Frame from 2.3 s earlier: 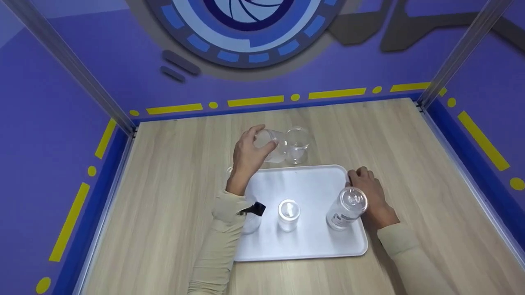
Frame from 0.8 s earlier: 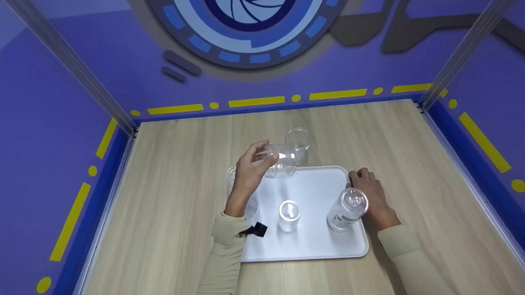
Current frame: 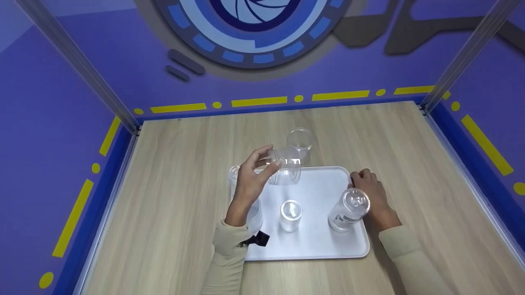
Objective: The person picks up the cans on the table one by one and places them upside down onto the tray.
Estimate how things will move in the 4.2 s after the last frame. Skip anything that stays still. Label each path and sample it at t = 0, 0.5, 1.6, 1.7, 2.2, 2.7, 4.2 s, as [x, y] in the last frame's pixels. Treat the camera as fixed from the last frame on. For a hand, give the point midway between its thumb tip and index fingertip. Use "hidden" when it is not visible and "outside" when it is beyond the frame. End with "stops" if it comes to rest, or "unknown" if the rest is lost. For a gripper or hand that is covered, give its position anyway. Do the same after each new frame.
short clear plastic jar: [284, 166] [283, 168] [286, 170] [287, 170] [288, 171] [292, 172] [300, 174]
left hand: [279, 158] [278, 159] [279, 161] [279, 161] [281, 161] [284, 162] [291, 164]
right hand: [353, 184] [353, 183] [351, 167] [351, 166] [351, 162] [337, 165] [311, 172]

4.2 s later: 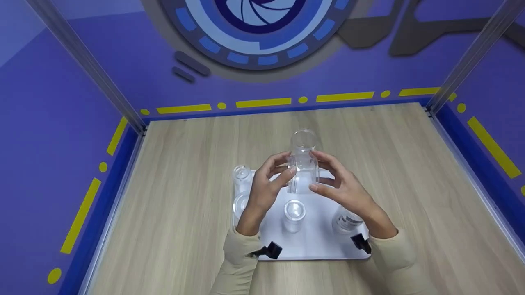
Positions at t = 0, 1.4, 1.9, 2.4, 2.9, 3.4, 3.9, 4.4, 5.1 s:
short clear plastic jar: [304, 175] [314, 168] [319, 163] [324, 159] [329, 158] [332, 158] [336, 159] [339, 159] [341, 160]
left hand: [295, 164] [267, 155] [252, 154] [238, 156] [232, 162] [228, 169] [229, 178] [234, 186] [237, 191]
right hand: [314, 172] [325, 166] [331, 162] [336, 159] [340, 157] stops

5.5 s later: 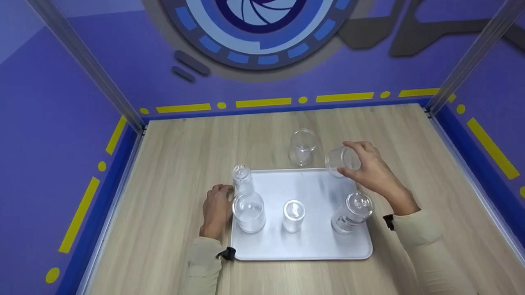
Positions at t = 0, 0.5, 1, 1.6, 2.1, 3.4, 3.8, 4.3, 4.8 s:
short clear plastic jar: [342, 162] [342, 166] [338, 171] [334, 177] [334, 182] stops
right hand: [344, 160] [344, 163] [339, 167] [335, 173] [332, 179] [331, 184] [329, 183] [329, 176] [329, 167]

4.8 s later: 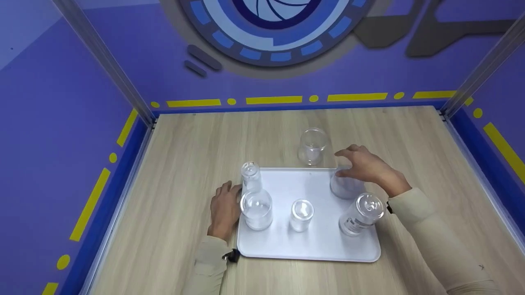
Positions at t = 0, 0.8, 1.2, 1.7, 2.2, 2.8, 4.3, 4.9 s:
right hand: [339, 168] [335, 149] [332, 143] [326, 140] [317, 139] [312, 143] [307, 145] [306, 144]

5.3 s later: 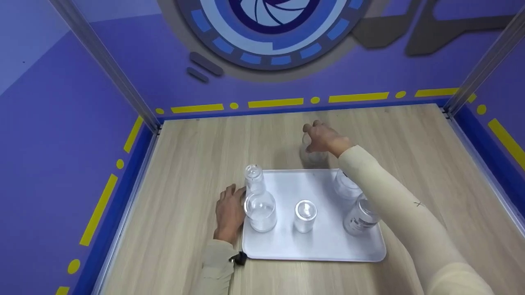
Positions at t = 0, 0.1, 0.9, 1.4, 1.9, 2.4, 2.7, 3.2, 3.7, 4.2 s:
tall clear plastic jar: [314, 147] [313, 147] [312, 144] [311, 140] [308, 137] [306, 133] [307, 131] [305, 128] [310, 130] [311, 132]
right hand: [308, 145] [308, 144] [307, 139] [308, 135] [308, 131] [309, 126] [310, 124] [309, 120] [315, 120] [320, 123]

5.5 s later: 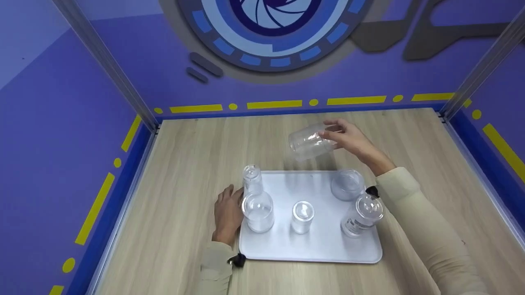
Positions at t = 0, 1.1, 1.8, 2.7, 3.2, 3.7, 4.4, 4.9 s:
tall clear plastic jar: [312, 141] [318, 139] [320, 134] [324, 132] [324, 134] [322, 135] [318, 136] [317, 137]
left hand: [248, 195] [236, 179] [241, 160] [263, 141] [281, 136] [291, 134] [296, 131] [298, 132]
right hand: [324, 131] [334, 130] [337, 125] [341, 124] [342, 126] [340, 127] [336, 127] [335, 129]

